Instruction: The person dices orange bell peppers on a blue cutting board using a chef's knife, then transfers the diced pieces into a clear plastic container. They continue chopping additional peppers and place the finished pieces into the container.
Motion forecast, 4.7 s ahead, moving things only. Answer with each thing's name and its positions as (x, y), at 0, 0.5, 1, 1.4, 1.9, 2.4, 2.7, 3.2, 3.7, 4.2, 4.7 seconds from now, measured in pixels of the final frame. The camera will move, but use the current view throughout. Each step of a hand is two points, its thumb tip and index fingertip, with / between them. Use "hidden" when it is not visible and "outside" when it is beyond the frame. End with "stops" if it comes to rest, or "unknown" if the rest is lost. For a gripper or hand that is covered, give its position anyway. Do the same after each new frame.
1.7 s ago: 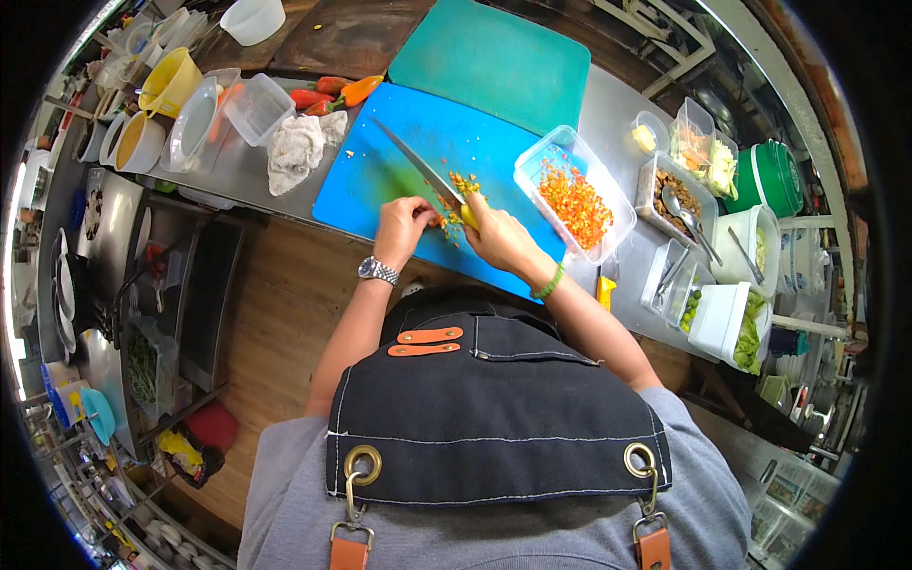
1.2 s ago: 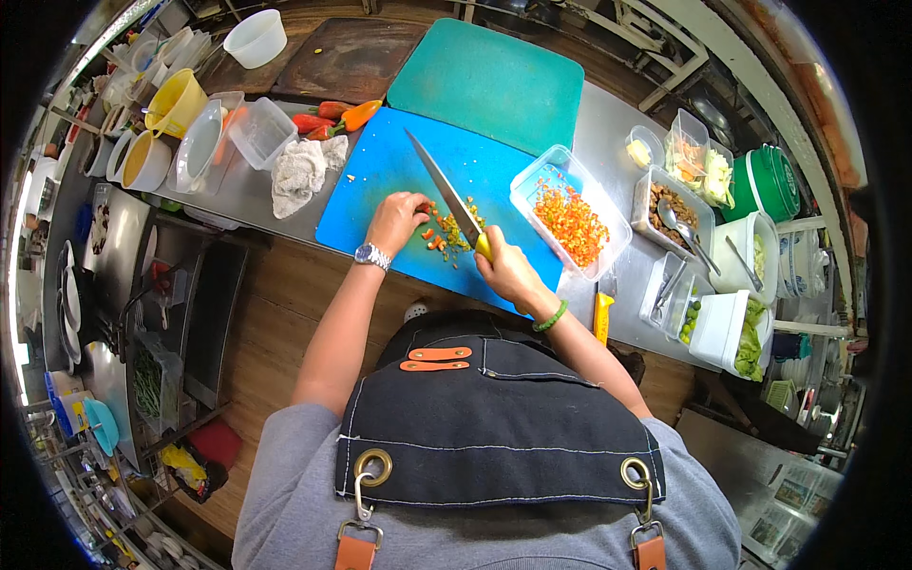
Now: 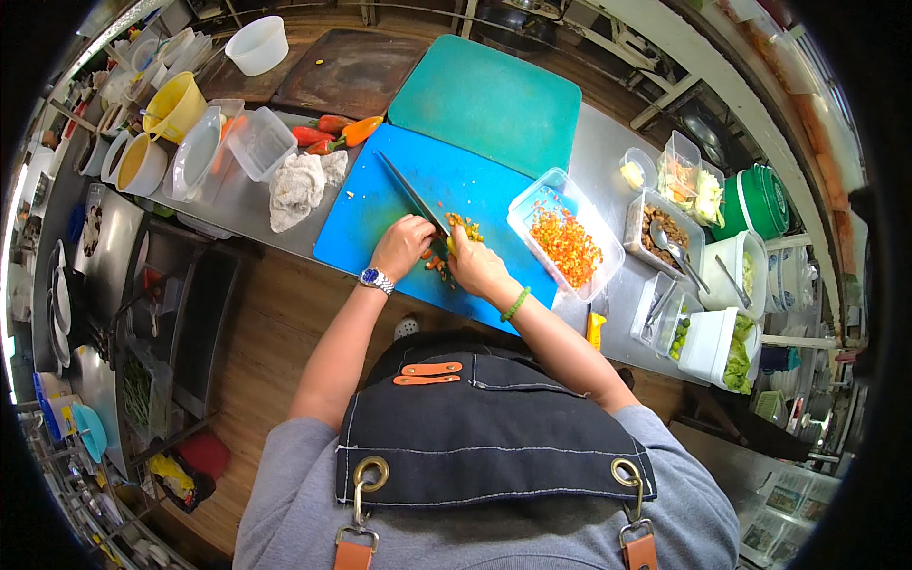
chef's knife with yellow handle: (422, 207) (415, 201) (427, 237) (423, 244) (421, 237) (417, 236) (418, 228) (446, 247) (448, 243) (427, 246) (421, 234)
left hand: (431, 239)/(431, 235) (430, 238)/(429, 234) (431, 265)/(426, 254) (428, 265)/(426, 260) (431, 265)/(429, 259) (432, 265)/(429, 261) (430, 266)/(428, 260) (385, 190)/(392, 190) (372, 237)/(365, 217) (431, 267)/(429, 261) (429, 267)/(428, 262)
right hand: (452, 254)/(460, 237) (447, 247)/(453, 223) (466, 282)/(472, 265) (463, 287)/(468, 272) (461, 287)/(467, 272) (455, 285)/(461, 268) (453, 275)/(461, 259) (481, 303)/(481, 288) (480, 294)/(485, 276) (462, 291)/(467, 275) (452, 277)/(460, 262)

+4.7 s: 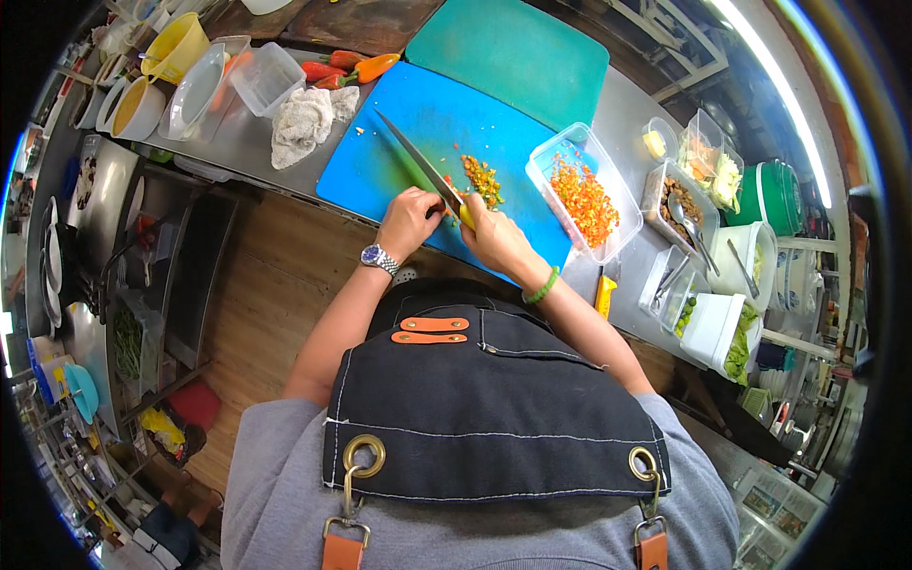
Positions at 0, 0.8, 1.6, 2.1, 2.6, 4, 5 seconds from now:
chef's knife with yellow handle: (435, 177) (445, 178) (436, 176) (440, 157) (435, 185) (575, 192) (619, 125)
clear plastic container of diced peppers: (583, 194) (583, 194) (583, 194) (583, 194) (583, 194) (583, 194) (472, 173)
pile of diced pepper pieces: (480, 180) (480, 180) (480, 180) (480, 180) (480, 180) (596, 194) hidden
left hand: (440, 212)/(439, 207) (439, 209)/(438, 203) (437, 208)/(434, 205) (439, 209)/(438, 207) (436, 210)/(434, 206) (572, 207)/(594, 180) (399, 150)/(398, 137)
right hand: (464, 225)/(474, 209) (471, 227)/(481, 213) (461, 221)/(471, 205) (460, 207)/(470, 192) (460, 243)/(471, 227) (571, 249)/(596, 236) (611, 181)/(625, 166)

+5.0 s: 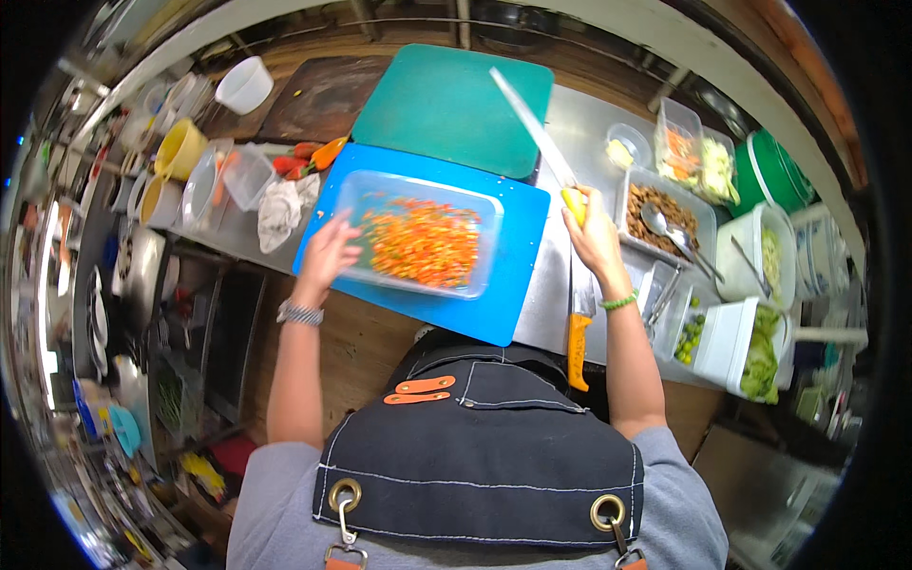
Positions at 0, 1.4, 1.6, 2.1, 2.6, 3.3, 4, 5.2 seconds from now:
chef's knife with yellow handle: (546, 148) (501, 165) (507, 154) (568, 162) (448, 264) (420, 274) (417, 277) (409, 275)
clear plastic container of diced peppers: (418, 235) (362, 371) (333, 355) (474, 196) stops
yellow-orange pepper: (328, 152) (328, 152) (328, 152) (328, 152) (357, 159) (398, 227) (395, 226) (407, 230)
left hand: (345, 228)/(350, 215) (317, 389)/(324, 384) (293, 375)/(297, 363) (382, 166)/(366, 150) (373, 177)/(373, 159) (400, 219)/(395, 200) (400, 217)/(392, 204) (407, 223)/(397, 213)
right hand: (563, 209)/(578, 188) (470, 218)/(458, 201) (531, 181)/(526, 154) (569, 206)/(577, 189) (466, 314)/(480, 299) (443, 325)/(453, 323) (442, 337)/(449, 330) (432, 344)/(440, 332)

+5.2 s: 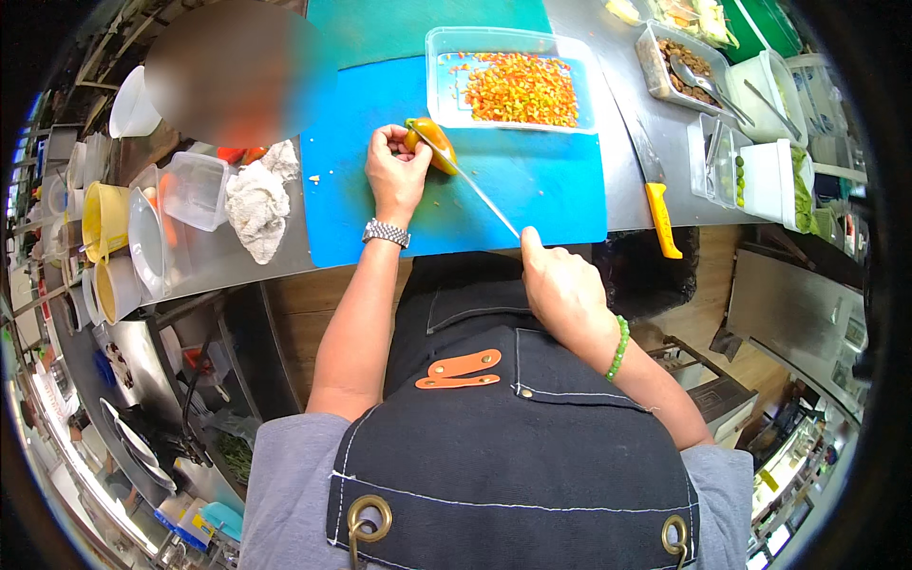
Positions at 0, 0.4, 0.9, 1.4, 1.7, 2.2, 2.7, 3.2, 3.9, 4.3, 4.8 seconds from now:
chef's knife with yellow handle: (483, 198) (487, 199) (476, 178) (517, 220) (588, 240) (566, 160) (526, 175) (544, 196) (545, 195) (545, 187) (521, 173)
clear plastic container of diced peppers: (512, 81) (512, 81) (512, 81) (512, 81) (512, 81) (531, 52) (552, 49) stops
yellow-orange pepper: (435, 145) (432, 137) (436, 140) (430, 148) (441, 130) (364, 95) stops
orange-green pepper: (256, 145) (256, 145) (256, 145) (256, 145) (256, 145) (260, 140) (476, 136) (489, 144) (494, 140) stops
left hand: (424, 139)/(406, 132) (422, 131)/(404, 126) (422, 129)/(403, 124) (424, 123)/(392, 108) (459, 133)/(423, 102) (269, 147)/(268, 132) (468, 120)/(449, 97) (482, 128)/(468, 113) (485, 127)/(470, 118) (487, 128)/(472, 119) (489, 135)/(476, 125)
right hand: (533, 266)/(539, 250) (530, 256)/(535, 244) (517, 220)/(520, 217) (563, 268)/(565, 257) (620, 291)/(625, 284) (592, 207)/(600, 205) (555, 232)/(561, 219) (569, 255)/(574, 237) (576, 270)/(583, 257) (572, 268)/(583, 256) (541, 235)/(548, 227)

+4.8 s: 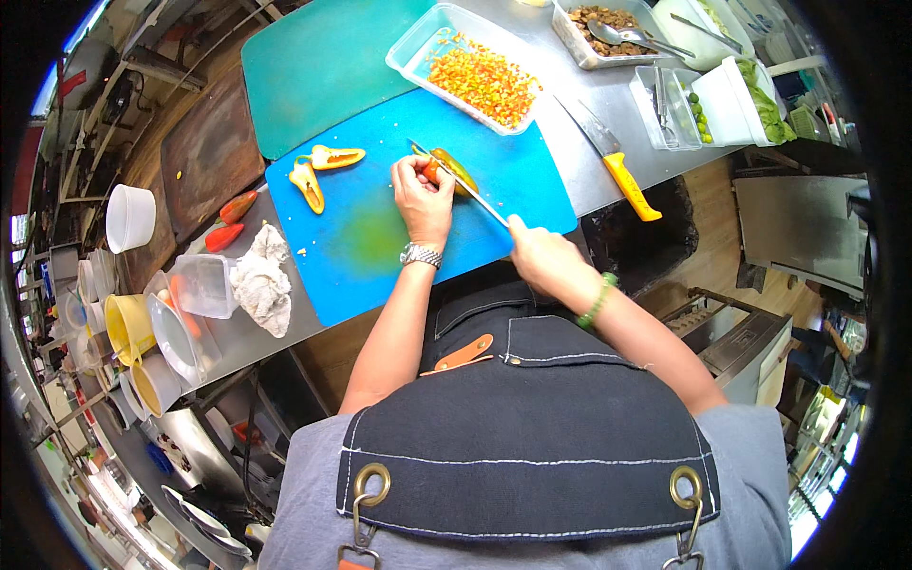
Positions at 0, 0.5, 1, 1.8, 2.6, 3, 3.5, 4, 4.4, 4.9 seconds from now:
chef's knife with yellow handle: (476, 197) (549, 225) (584, 239) (550, 227) (517, 219) (510, 211) (485, 195) (567, 215) (551, 226) (545, 212)
orange-green pepper: (450, 174) (439, 165) (343, 208) stops
red-orange pepper: (238, 207) (238, 207) (238, 207) (249, 200) (452, 181) (456, 179) (457, 176) (416, 171) (374, 189) (374, 189)
red pepper: (224, 237) (224, 237) (224, 237) (224, 237) (224, 237) (224, 237) (224, 237) (224, 237) (229, 211) (239, 173)
left hand: (442, 168)/(427, 163) (446, 160)/(431, 140) (309, 187)/(292, 176) (265, 189)/(245, 179) (443, 168)/(424, 161) (448, 166)/(429, 158) (444, 168)/(427, 160) (476, 183)/(462, 163) (239, 201)/(212, 204) (265, 164)/(237, 157)
right hand: (516, 245)/(521, 235) (595, 275)/(597, 264) (613, 287)/(616, 279) (583, 268)/(588, 261) (564, 264)/(569, 254) (557, 259)/(564, 254) (527, 240)/(532, 234) (603, 261)/(609, 258) (583, 264)/(593, 262) (576, 257)/(586, 252)

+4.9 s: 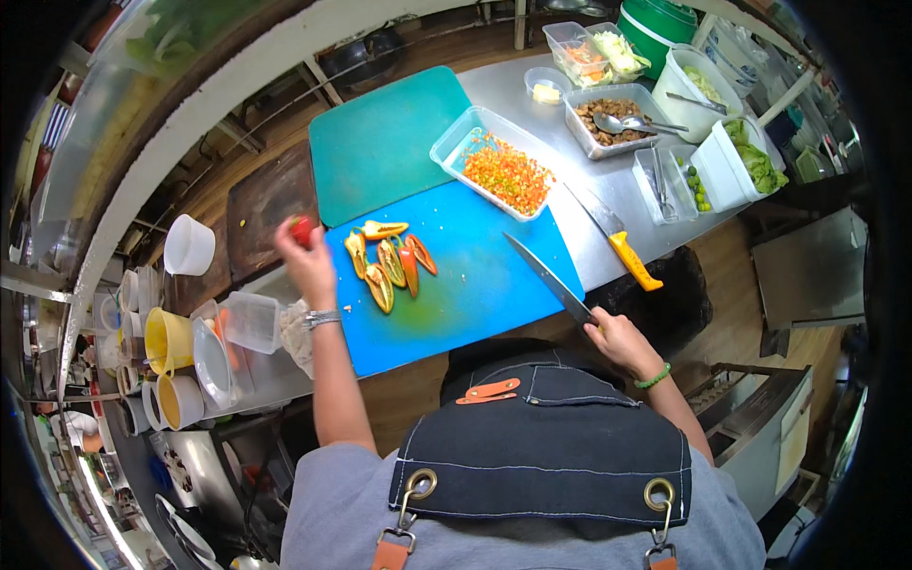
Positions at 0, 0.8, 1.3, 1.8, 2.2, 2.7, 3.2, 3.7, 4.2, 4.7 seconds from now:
chef's knife with yellow handle: (557, 288) (532, 287) (529, 286) (509, 275) (571, 335) (600, 293) (567, 207) (564, 194) stops
red pepper: (302, 232) (483, 256) (483, 259) (483, 256) (483, 258) (498, 251) (525, 257) (693, 259) (727, 267) (751, 249)
left hand: (323, 229)/(300, 219) (472, 244)/(460, 237) (473, 247)/(461, 241) (472, 247)/(459, 239) (476, 241)/(466, 220) (496, 243)/(466, 220) (528, 271)/(531, 234) (679, 287)/(683, 235) (716, 267)/(717, 259) (737, 260)/(742, 256)
right hand: (584, 327)/(594, 323) (566, 327)/(574, 322) (570, 325)/(575, 323) (549, 312)/(549, 310) (613, 368)/(615, 363) (630, 341)/(640, 326) (584, 251)/(592, 230) (688, 262)/(699, 244) (733, 271)/(733, 264) (741, 291)/(748, 285)

